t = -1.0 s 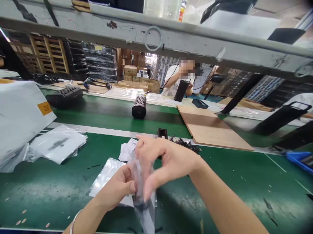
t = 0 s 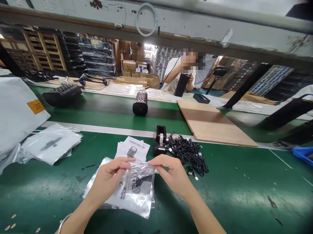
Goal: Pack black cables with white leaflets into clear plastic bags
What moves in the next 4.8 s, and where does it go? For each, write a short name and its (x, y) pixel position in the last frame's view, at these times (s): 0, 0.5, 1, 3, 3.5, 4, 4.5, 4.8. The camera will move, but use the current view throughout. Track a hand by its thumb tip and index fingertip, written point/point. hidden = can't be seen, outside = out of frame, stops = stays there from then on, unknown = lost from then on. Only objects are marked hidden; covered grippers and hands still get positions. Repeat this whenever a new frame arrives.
clear plastic bag with cable and leaflet: (139, 182) (136, 185) (132, 176) hidden hidden hidden hidden hidden
white leaflet: hidden (133, 148) (133, 148) (133, 148) (133, 148) (131, 156) (148, 182) (170, 184)
left hand: (129, 164)/(131, 166) (130, 163)/(129, 171) (129, 158)/(130, 160) unknown
right hand: (156, 164)/(146, 165) (164, 143)/(163, 146) (161, 150)/(159, 155) (176, 159)/(176, 155) (136, 170)/(135, 155) (141, 157)/(136, 157) (163, 180)/(165, 184) (182, 189)/(182, 194)

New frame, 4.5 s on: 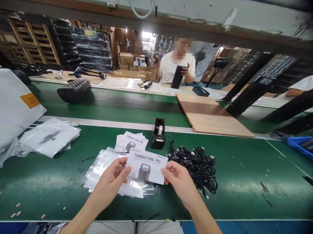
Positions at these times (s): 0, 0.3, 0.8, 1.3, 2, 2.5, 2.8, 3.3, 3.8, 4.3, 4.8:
white leaflet: (146, 168) (168, 171) (169, 172) (159, 189) (133, 170) (125, 171) (123, 170) (122, 171) hidden (129, 185) (132, 169)
clear plastic bag: (116, 174) (120, 172) (122, 171) (121, 171) (125, 171) (124, 171) (123, 170) (122, 171) (119, 172) (137, 181) (135, 171)
coiled black cable: hidden hidden hidden hidden hidden (171, 149) (156, 162) (130, 175) (123, 179) (126, 186) (124, 172)
left hand: (130, 166)/(132, 165) (142, 177)/(137, 179) (139, 173)/(139, 182) (137, 179)/(138, 181) (141, 177)/(139, 185) (139, 176)/(137, 183) (138, 174)/(136, 181) (136, 173)/(135, 177) (112, 157)/(118, 141) (128, 161)/(133, 167) (119, 152)/(122, 155)
right hand: (162, 168)/(164, 173) (180, 177)/(180, 181) (176, 180)/(177, 187) (169, 193)/(174, 205) (141, 178)/(138, 182) (169, 142)/(172, 143) (158, 166)/(158, 166) (139, 171)/(135, 176) (122, 160)/(121, 165) (161, 165)/(152, 144) (149, 156)/(142, 158)

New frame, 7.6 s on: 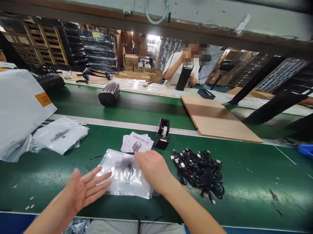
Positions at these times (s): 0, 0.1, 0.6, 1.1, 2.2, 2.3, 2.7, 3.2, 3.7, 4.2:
white leaflet: (137, 148) (129, 169) (168, 165) (173, 170) (166, 191) (166, 193) (166, 199) (162, 186) (131, 169) (132, 168)
clear plastic bag: (125, 173) (125, 173) (128, 172) (129, 171) (129, 170) (129, 170) (128, 170) (127, 171) (131, 171) (131, 171)
left hand: (91, 166)/(106, 167) (112, 167)/(117, 163) (147, 172)/(141, 175) (146, 175)/(141, 175) (144, 178)/(144, 180) (145, 179)/(145, 181) (146, 180)/(146, 184) (145, 184)/(146, 182) (147, 178)/(148, 182) (146, 174)/(144, 178)
right hand: (144, 162)/(136, 163) (141, 177)/(133, 175) (175, 171)/(170, 169) (180, 176)/(175, 173) (170, 195)/(167, 197) (171, 197)/(167, 202) (168, 202)/(164, 208) (174, 191)/(172, 200) (148, 179)/(147, 182) (193, 173)/(184, 157)

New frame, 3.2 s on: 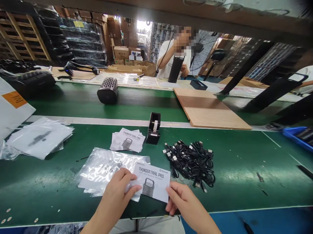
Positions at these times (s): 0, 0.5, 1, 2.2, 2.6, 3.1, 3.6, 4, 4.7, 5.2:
white leaflet: (151, 183) (115, 169) (116, 168) (114, 167) (114, 171) (104, 171) (124, 174) (120, 169) (126, 169) (126, 165)
clear plastic bag: (114, 170) (117, 171) (118, 170) (116, 170) (114, 173) (89, 173) (118, 174) (118, 165) (123, 169) (123, 165)
coiled black cable: hidden hidden hidden (144, 171) (124, 173) (98, 182) (115, 178) (114, 177) (121, 176) (125, 173)
left hand: (135, 181)/(136, 179) (136, 175)/(137, 179) (135, 171)/(134, 176) (124, 166)/(123, 171) (124, 167)/(125, 172) (85, 156)/(102, 133) (116, 155)/(118, 157) (111, 148)/(111, 152) (113, 153)/(116, 153) (123, 154)/(123, 161)
right hand: (164, 186)/(163, 194) (138, 176)/(137, 179) (184, 165)/(175, 150) (158, 167)/(158, 176) (132, 164)/(129, 178) (90, 160)/(96, 159) (145, 156)/(140, 146) (143, 145)/(139, 139) (143, 153)/(133, 154) (157, 134)/(155, 133)

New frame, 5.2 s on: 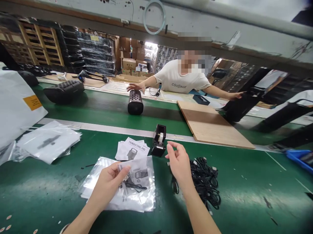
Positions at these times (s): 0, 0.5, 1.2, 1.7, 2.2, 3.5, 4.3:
white leaflet: (133, 151) (133, 151) (133, 151) (132, 151) (122, 179) (161, 181) (161, 182)
clear plastic bag: hidden hidden hidden (116, 186) (116, 186) (121, 181) (121, 181)
left hand: (133, 166)/(132, 173) (130, 166)/(131, 166) (128, 169)/(129, 172) unknown
right hand: (166, 148)/(163, 146) (161, 144)/(160, 151) (134, 173)/(143, 186) (142, 162)/(137, 151) (138, 179)/(129, 173) (173, 186)/(170, 181) (172, 189)/(170, 192)

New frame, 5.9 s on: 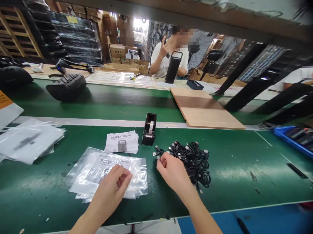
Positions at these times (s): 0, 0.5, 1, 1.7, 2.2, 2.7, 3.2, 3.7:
white leaflet: (112, 172) (111, 172) (107, 173) (90, 208) (107, 185) (117, 177) (119, 173) (121, 175)
clear plastic bag: (113, 174) (112, 175) (106, 177) (93, 204) (109, 181) (117, 173) (120, 172) (122, 173)
coiled black cable: (162, 161) (134, 168) (107, 176) (88, 213) (109, 180) (119, 178) (121, 175) (122, 178)
left hand: (131, 175)/(129, 183) (127, 172)/(126, 177) (115, 169)/(116, 171) (81, 183)/(106, 151) (106, 159)/(106, 164) (116, 156)/(114, 161) (111, 155)/(113, 154) (114, 155)/(120, 153)
right hand: (160, 160)/(161, 165) (136, 170)/(138, 173) (121, 167)/(118, 180) (85, 181)/(79, 199) (120, 170)/(123, 173) (129, 155)/(133, 135) (130, 151)/(126, 152) (143, 148)/(133, 145)

